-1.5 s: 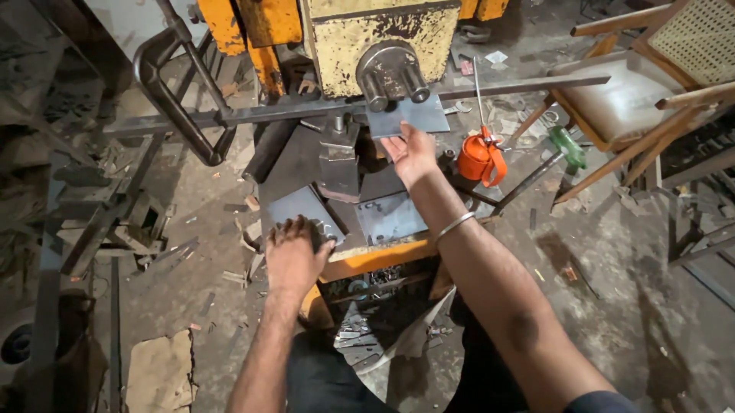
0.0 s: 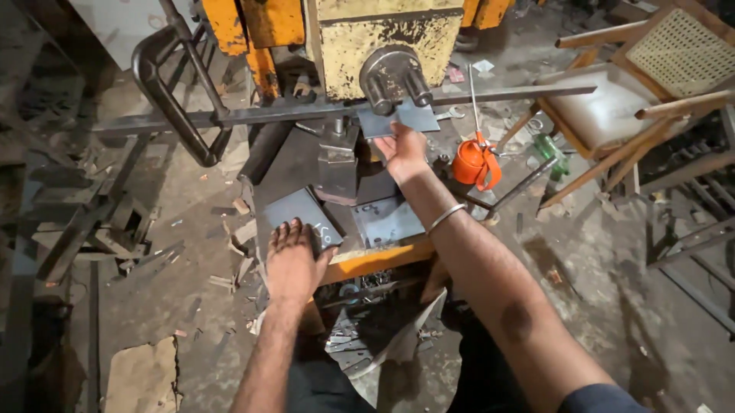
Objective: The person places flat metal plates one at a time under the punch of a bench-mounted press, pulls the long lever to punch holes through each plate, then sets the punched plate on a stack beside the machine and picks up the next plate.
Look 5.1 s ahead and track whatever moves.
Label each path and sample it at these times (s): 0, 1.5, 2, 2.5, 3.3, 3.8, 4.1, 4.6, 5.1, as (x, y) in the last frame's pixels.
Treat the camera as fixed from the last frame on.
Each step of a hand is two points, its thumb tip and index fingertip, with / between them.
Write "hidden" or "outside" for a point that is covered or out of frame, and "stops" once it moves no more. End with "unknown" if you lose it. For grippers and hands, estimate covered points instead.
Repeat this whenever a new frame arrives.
plain grey steel plate: (399, 118) (411, 187) (418, 162) (400, 134) (395, 114) stops
left hand: (334, 247)/(303, 224) (381, 190)/(388, 199) (419, 176)/(417, 177) (347, 250)/(342, 239) (331, 226)/(308, 209) stops
right hand: (395, 122)/(396, 119) (423, 199)/(420, 208) (426, 197)/(433, 200) (405, 147)/(404, 149) (392, 124)/(394, 125) stops

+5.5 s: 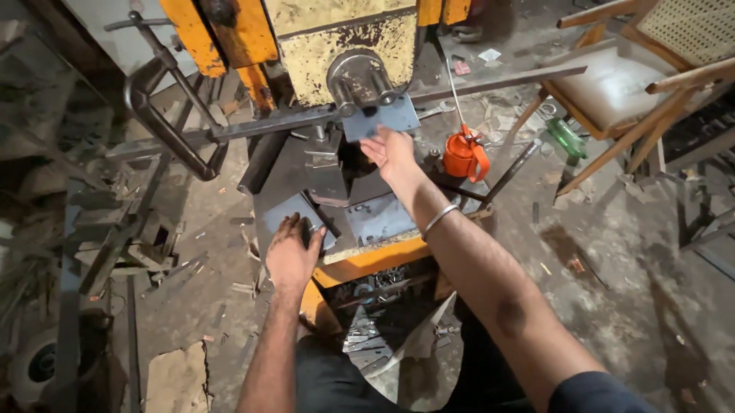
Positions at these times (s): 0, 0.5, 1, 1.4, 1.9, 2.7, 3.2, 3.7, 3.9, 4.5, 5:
plain grey steel plate: (380, 118) (396, 191) (418, 214) (395, 151) (394, 121) (390, 121) (391, 123) (393, 123) (392, 124) (391, 123) (411, 186)
left hand: (321, 230)/(302, 219) (360, 200)/(369, 209) (356, 210)/(382, 222) (321, 217)/(336, 219) (315, 217)/(314, 220) (296, 124)/(290, 111) (296, 124)/(289, 108) (297, 126)/(290, 107) (296, 126)/(290, 108) (295, 126)/(287, 108) (299, 165)/(280, 138)
right hand: (381, 126)/(378, 129) (404, 200)/(404, 199) (417, 213)/(410, 197) (400, 160)/(399, 162) (393, 126)/(393, 127) (389, 126)/(392, 130) (393, 129)/(391, 129) (394, 128)/(392, 131) (391, 126)/(390, 131) (391, 128)/(389, 132) (421, 194)/(422, 201)

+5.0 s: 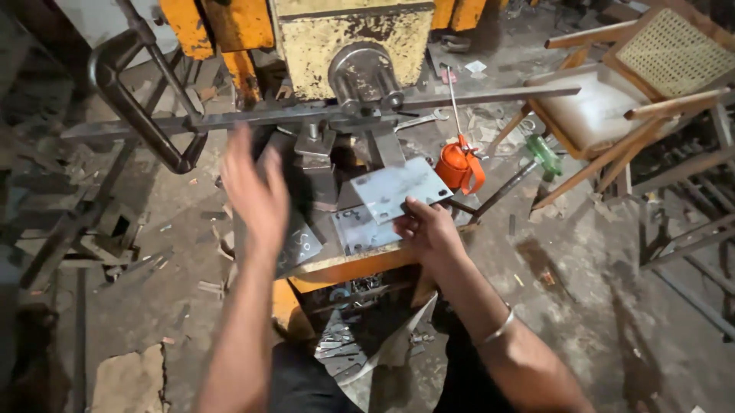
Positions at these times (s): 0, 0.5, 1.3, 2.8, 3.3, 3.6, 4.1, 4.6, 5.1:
plain grey steel plate: (401, 189) (399, 223) (391, 154) (381, 121) (380, 119) (378, 119) (382, 132) (380, 226) (376, 222)
left hand: (289, 162)/(271, 133) (370, 250)/(377, 228) (270, 160)/(259, 126) (280, 115)/(274, 106) (277, 115)/(270, 104) (277, 114)/(267, 104) (275, 115)/(267, 107) (263, 165)/(238, 134) (282, 243)/(247, 238)
right hand: (411, 198)/(412, 205) (407, 223)/(404, 237) (400, 165)/(401, 172) (387, 123)/(392, 129) (387, 122)/(383, 129) (386, 122)/(382, 127) (393, 141)/(387, 144) (391, 235)/(387, 242) (357, 256)/(363, 264)

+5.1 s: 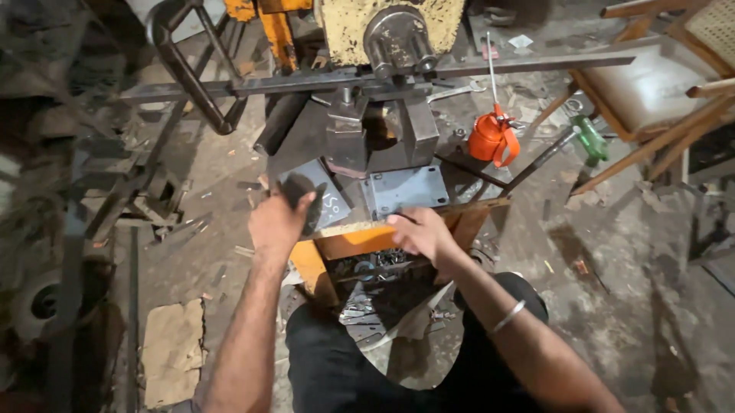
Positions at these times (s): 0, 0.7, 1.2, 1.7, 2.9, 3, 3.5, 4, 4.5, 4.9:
grey steel plate marked 150: (314, 196) (322, 225) (404, 171) (426, 101) (418, 88) (419, 89) (418, 89) (414, 90) (421, 90) (420, 87)
left hand: (318, 200)/(285, 194) (313, 231)/(308, 225) (330, 140)/(332, 145) (318, 79)/(319, 56) (319, 81)/(317, 60) (319, 82)/(317, 60) (318, 85)/(314, 63) stops
right hand: (390, 218)/(395, 228) (342, 244)/(351, 219) (425, 175)/(421, 169) (434, 108)/(433, 109) (424, 87)/(422, 83) (424, 88)/(422, 83) (424, 88)/(424, 83) (420, 88)/(420, 85) (423, 92)/(422, 91) (424, 91)/(420, 95)

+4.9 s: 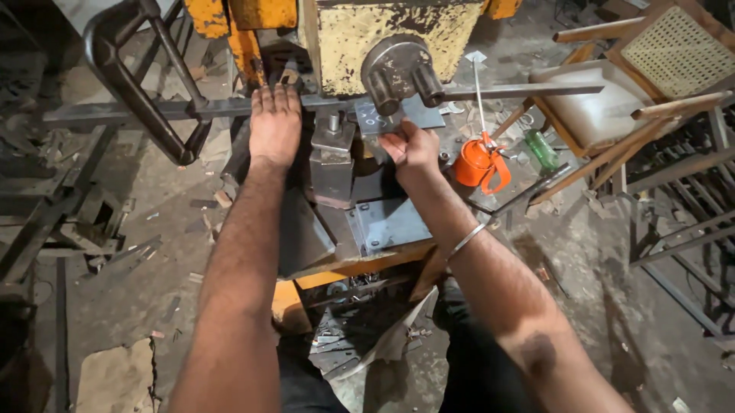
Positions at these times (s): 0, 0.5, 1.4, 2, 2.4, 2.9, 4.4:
grey steel plate marked 150: (399, 114) (407, 180) (440, 169) (405, 131) (401, 109) stops
left hand: (292, 111)/(286, 86) (277, 142)/(262, 126) (392, 195)/(401, 190) (315, 309)/(326, 308) (293, 174)/(285, 172) (304, 106)/(303, 80) (300, 102)/(292, 84)
right hand: (406, 121)/(401, 125) (424, 195)/(425, 195) (430, 190)/(434, 187) (402, 142)/(403, 142) (394, 116)/(394, 115) stops

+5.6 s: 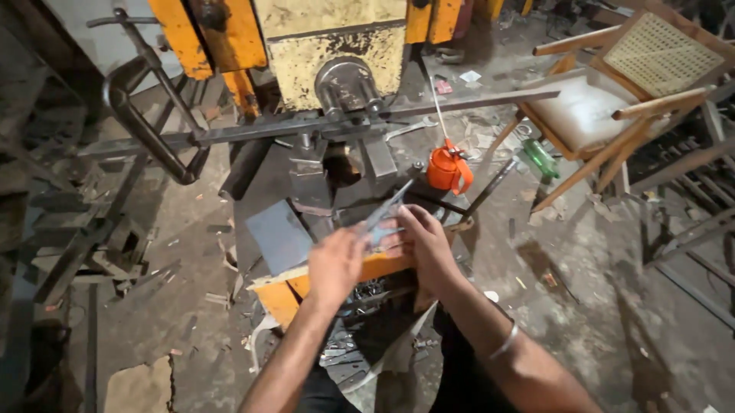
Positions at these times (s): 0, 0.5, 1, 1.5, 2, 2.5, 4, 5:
grey steel plate marked 150: (384, 215) (381, 200) (380, 129) (370, 117) (371, 117) (371, 118) (367, 209) (375, 118)
left hand: (363, 235)/(357, 224) (326, 189)/(338, 203) (278, 121)/(276, 101) (281, 118)/(275, 101) (281, 119)/(276, 104) (279, 115)/(272, 99) (342, 224)/(353, 236) (268, 111)/(271, 89)
right hand: (400, 209)/(391, 213) (391, 206)/(389, 203) (382, 135)/(380, 136) (370, 120)/(377, 123) (369, 120)/(369, 120) (371, 120)/(370, 124) (388, 219)/(387, 224) (377, 124)/(375, 126)

